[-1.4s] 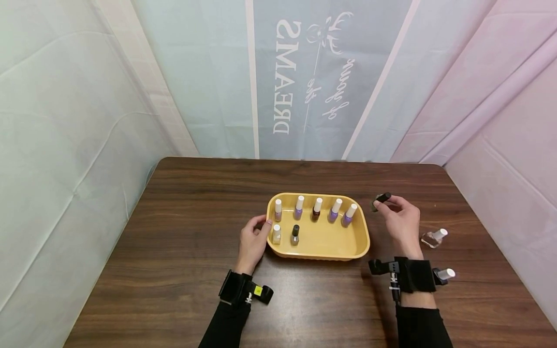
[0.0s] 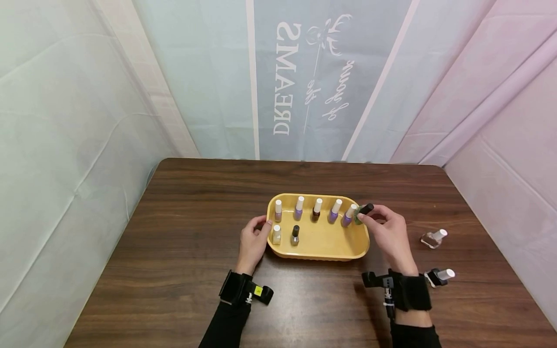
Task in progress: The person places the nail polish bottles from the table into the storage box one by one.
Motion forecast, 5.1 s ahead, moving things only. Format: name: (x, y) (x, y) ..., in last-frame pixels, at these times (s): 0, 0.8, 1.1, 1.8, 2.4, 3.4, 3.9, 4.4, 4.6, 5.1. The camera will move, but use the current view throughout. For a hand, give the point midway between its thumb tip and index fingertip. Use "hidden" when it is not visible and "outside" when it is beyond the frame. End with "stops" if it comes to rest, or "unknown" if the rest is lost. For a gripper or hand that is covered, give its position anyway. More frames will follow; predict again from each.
green nail polish bottle with black cap: (363, 214) (352, 219) (346, 222) (330, 226) (320, 230) (314, 232) stops
right hand: (367, 214) (358, 219) (350, 222) (334, 227) (324, 231) (319, 232) stops

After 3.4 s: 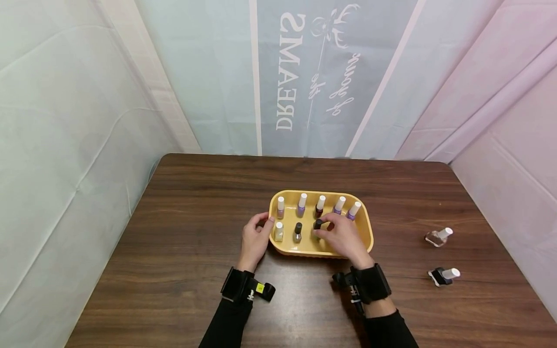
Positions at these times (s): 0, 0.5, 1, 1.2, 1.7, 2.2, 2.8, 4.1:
right hand: (321, 230) (320, 231) (321, 233) (321, 233) (322, 234) (321, 233) (341, 230) (466, 274)

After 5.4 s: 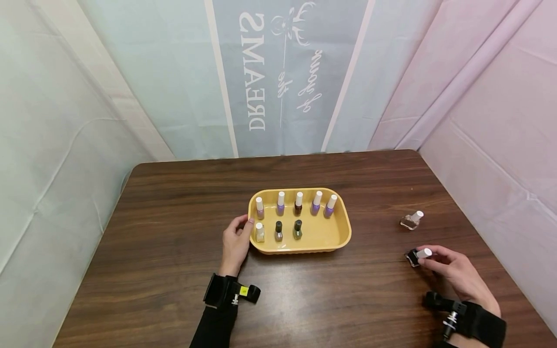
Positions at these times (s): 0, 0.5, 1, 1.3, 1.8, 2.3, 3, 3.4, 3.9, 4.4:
square black nail polish bottle with white cap: (418, 256) (418, 257) (418, 254) (413, 247) (394, 238) (370, 230) (353, 225) (337, 225) (324, 224) (317, 223)
right hand: (427, 257) (428, 257) (428, 253) (423, 248) (402, 239) (379, 230) (359, 226) (344, 225) (330, 225) (323, 225)

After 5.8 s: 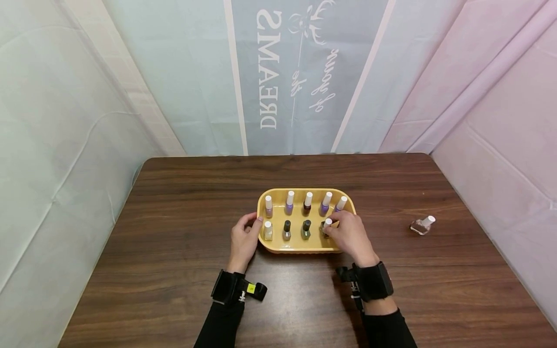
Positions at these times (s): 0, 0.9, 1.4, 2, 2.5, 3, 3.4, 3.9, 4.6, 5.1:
right hand: (330, 229) (332, 230) (332, 230) (344, 221) (392, 215) (433, 225) stops

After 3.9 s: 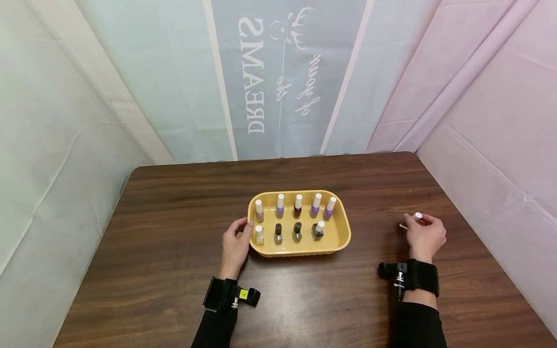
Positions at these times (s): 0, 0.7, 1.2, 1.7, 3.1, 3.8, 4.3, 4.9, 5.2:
square pinkish clear nail polish bottle with white cap: (411, 221) (411, 222) (411, 222) (411, 220) (384, 212) (369, 212) (359, 213) (349, 215) (346, 216)
right hand: (423, 216) (421, 218) (421, 219) (421, 215) (394, 210) (378, 208) (369, 210) (356, 213) (352, 215)

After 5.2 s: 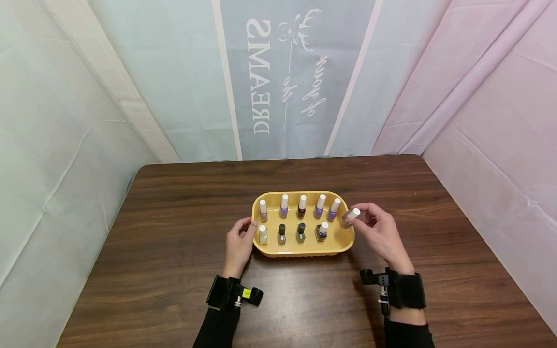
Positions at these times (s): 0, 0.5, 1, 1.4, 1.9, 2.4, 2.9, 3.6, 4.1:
square pinkish clear nail polish bottle with white cap: (350, 217) (344, 221) (341, 224) (339, 226) stops
right hand: (356, 216) (350, 219) (346, 221) (344, 224) stops

